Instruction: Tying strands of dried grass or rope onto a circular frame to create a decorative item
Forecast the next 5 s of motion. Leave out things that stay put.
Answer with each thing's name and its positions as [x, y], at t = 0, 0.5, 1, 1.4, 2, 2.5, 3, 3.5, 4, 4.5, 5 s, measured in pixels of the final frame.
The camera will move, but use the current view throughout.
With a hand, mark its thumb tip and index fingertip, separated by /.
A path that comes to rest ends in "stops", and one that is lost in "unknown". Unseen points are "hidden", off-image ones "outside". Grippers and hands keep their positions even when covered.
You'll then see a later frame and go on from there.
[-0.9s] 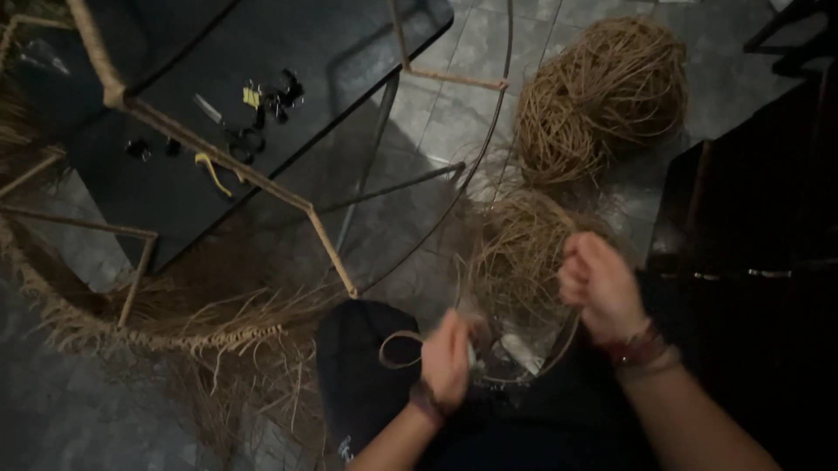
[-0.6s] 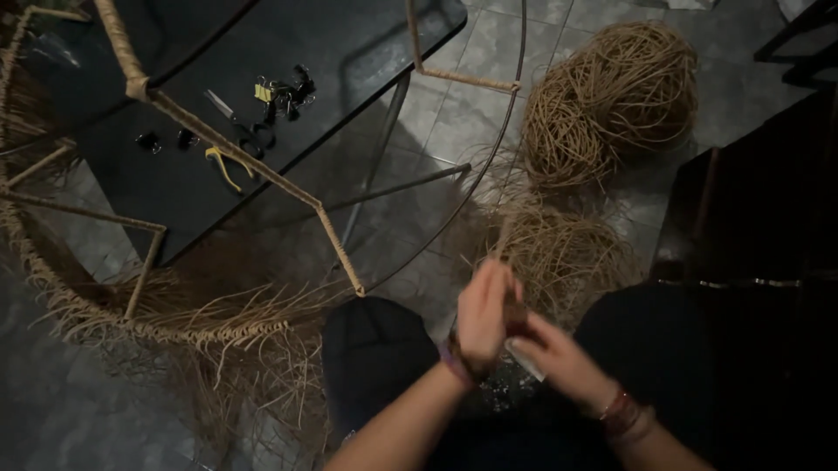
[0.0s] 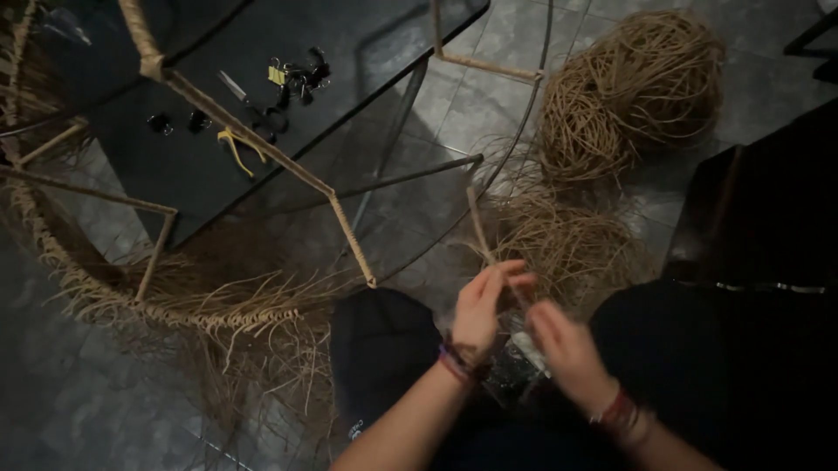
tan rope strand: [513, 294] [537, 285] [552, 274] [511, 302] [501, 314] [471, 334] [452, 364] [406, 333] [410, 343] [417, 354] [416, 358]
left hand: [501, 273]/[524, 271] [517, 347]/[529, 341] [477, 312]/[500, 303] [510, 304]/[531, 290] [492, 303]/[519, 319] [386, 331]/[402, 325] [453, 393]/[408, 330] [310, 407]/[303, 406] [337, 415]/[336, 399] [374, 395]/[372, 397] [399, 377]/[399, 385]
right hand: [538, 316]/[530, 327] [546, 266]/[523, 276] [556, 283]/[543, 296] [528, 316]/[516, 322] [523, 340]/[514, 346] [546, 332]/[549, 337] [481, 359]/[483, 350] [525, 296]/[541, 293] [495, 310]/[513, 303] [465, 336]/[478, 326] [454, 359]/[447, 349]

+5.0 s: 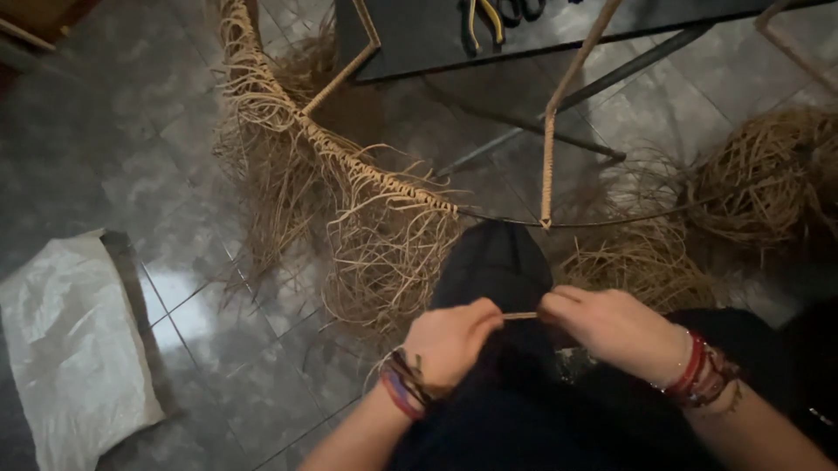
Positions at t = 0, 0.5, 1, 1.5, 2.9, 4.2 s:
tan rope strand: [520, 315] [512, 317] [514, 314] [489, 222] [519, 255] [508, 294]
left hand: [503, 324]/[494, 330] [485, 314]/[488, 327] [484, 316]/[490, 307] [499, 261]/[486, 222] [523, 263]/[513, 249] [517, 322]/[524, 336]
right hand: [552, 336]/[550, 324] [536, 321]/[536, 322] [556, 310]/[541, 299] [504, 211]/[509, 207] [526, 265]/[522, 270] [516, 259]/[504, 257]

